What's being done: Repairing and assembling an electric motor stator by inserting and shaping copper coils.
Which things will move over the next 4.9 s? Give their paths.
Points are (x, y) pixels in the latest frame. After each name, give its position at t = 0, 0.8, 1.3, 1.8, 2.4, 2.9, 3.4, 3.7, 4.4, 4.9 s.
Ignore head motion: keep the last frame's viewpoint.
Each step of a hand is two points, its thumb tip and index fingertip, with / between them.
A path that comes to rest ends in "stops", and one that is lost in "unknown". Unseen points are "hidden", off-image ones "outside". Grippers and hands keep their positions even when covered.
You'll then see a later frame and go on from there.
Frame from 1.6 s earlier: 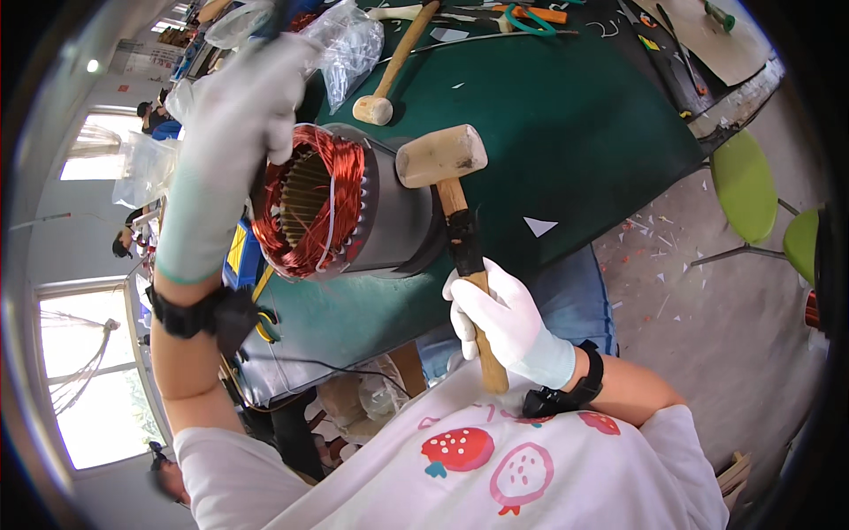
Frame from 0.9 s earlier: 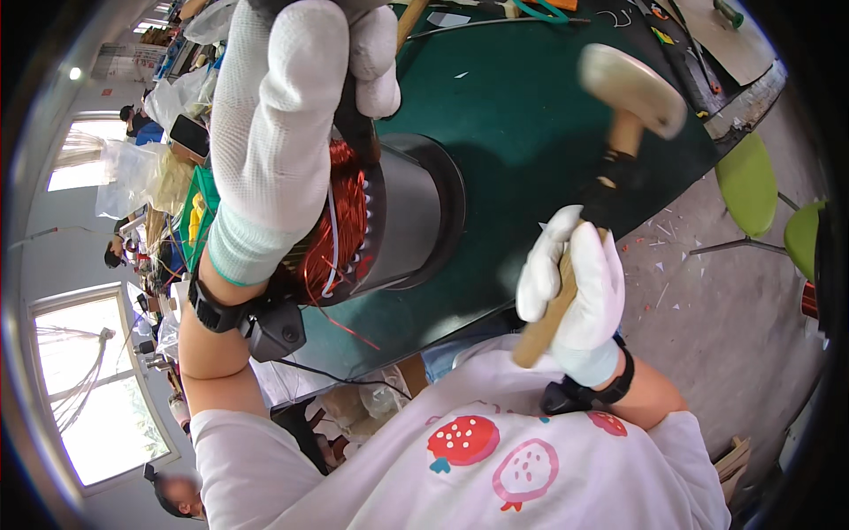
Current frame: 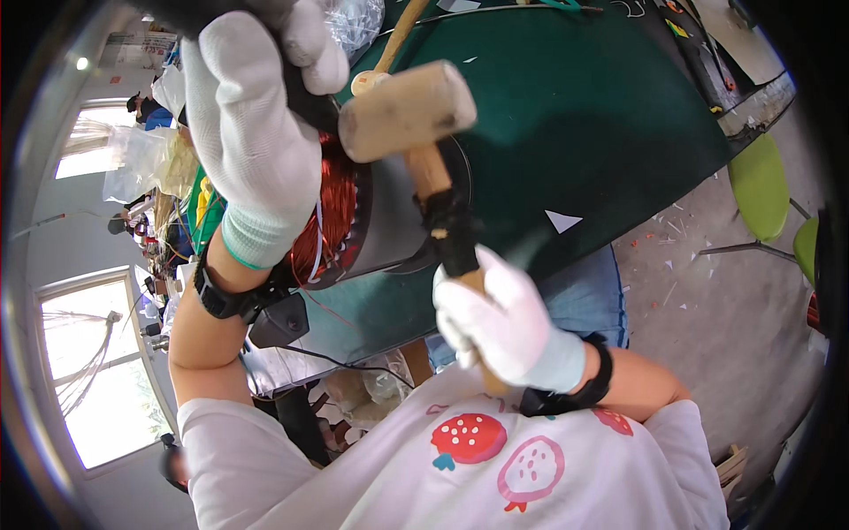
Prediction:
wooden mallet with black-taped handle: (444, 215) (560, 132) (646, 140) (444, 173) (584, 182) (600, 209) (492, 210) (470, 218) (478, 262) (474, 204)
black-wrapped coil shaping tool: (272, 46) (251, 44) (209, 79) (212, 64) (255, 115) (213, 114) (199, 141) (210, 145) (208, 48) (216, 122)
motor stator with copper coils: (369, 205) (369, 205) (369, 205) (360, 204) (357, 226) (356, 237) (342, 241) (342, 241) (367, 212) (378, 234)
left hand: (198, 46)/outside (185, 25)/outside (160, 78)/(243, 14) (185, 55)/(244, 26) (142, 83)/(253, 14) (152, 116)/(262, 37) (142, 154)/(238, 61) (147, 150)/(248, 62) (208, 21)/(243, 7) (169, 122)/(326, 33)
right hand: (462, 265)/(447, 274) (542, 185)/(518, 202) (615, 167)/(563, 196) (456, 211)/(459, 229) (525, 235)/(509, 256) (507, 256)/(484, 262) (481, 281)/(473, 298) (471, 289)/(467, 302) (474, 326)/(463, 324) (463, 265)/(464, 275)

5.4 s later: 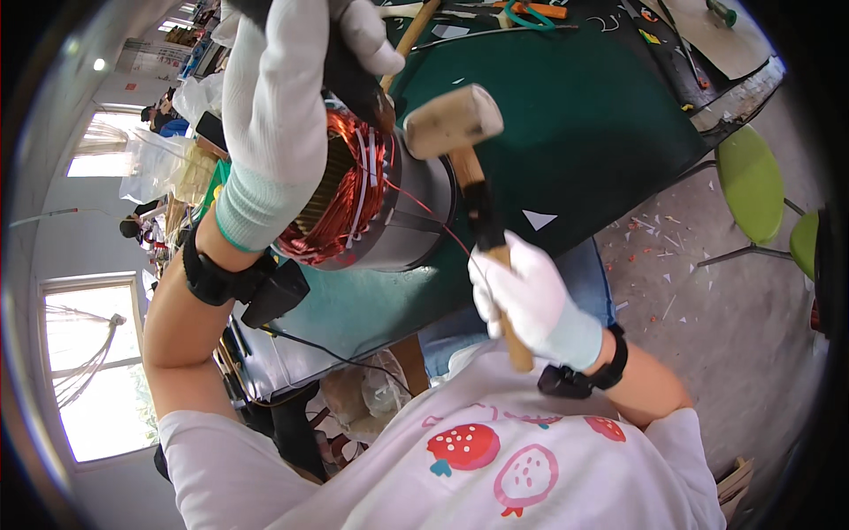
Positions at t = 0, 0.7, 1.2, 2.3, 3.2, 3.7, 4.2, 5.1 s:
wooden mallet with black-taped handle: (478, 205) (582, 153) (514, 140) (631, 160) (473, 239) (583, 212) (519, 221) (574, 220)
black-wrapped coil shaping tool: (318, 46) (270, 59) (291, 57) (304, 70) (301, 106) (326, 117) (322, 66) (297, 116)
left hand: outside (239, 49)/(328, 11) (255, 28)/(311, 21) (247, 27)/(332, 12) (176, 72)/(292, 6) (204, 122)/(312, 13) outside (196, 87)/(311, 7)
right hand: (473, 253)/(471, 268) (566, 201)/(538, 236) (500, 197)/(487, 231) (597, 170)/(552, 202) (455, 291)/(453, 298) (492, 261)/(484, 280) (498, 262)/(485, 286) (486, 252)/(473, 273)

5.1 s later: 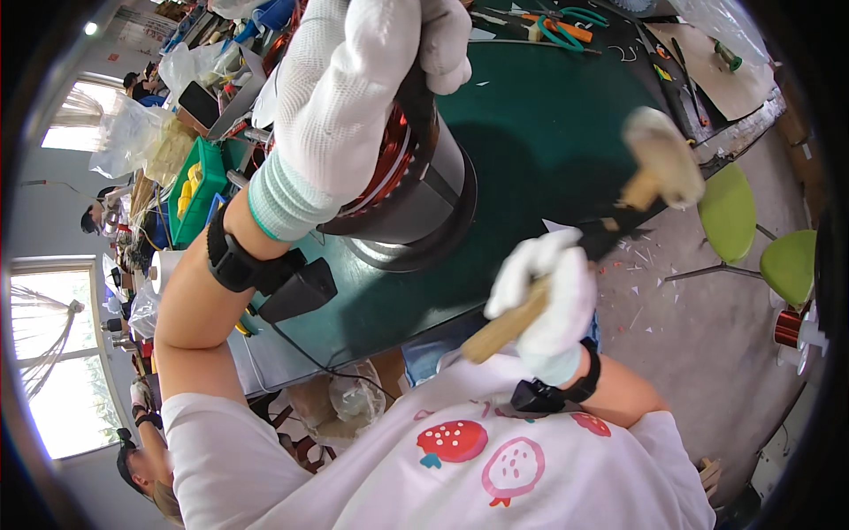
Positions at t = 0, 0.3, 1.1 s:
wooden mallet with black-taped handle: (604, 232) (588, 175) (483, 229)
black-wrapped coil shaping tool: (411, 73) (388, 94) (340, 145)
left hand: outside outside (290, 16)/(407, 16)
right hand: (519, 256)/(501, 277) (566, 200)/(536, 235) (456, 289)/(457, 295)

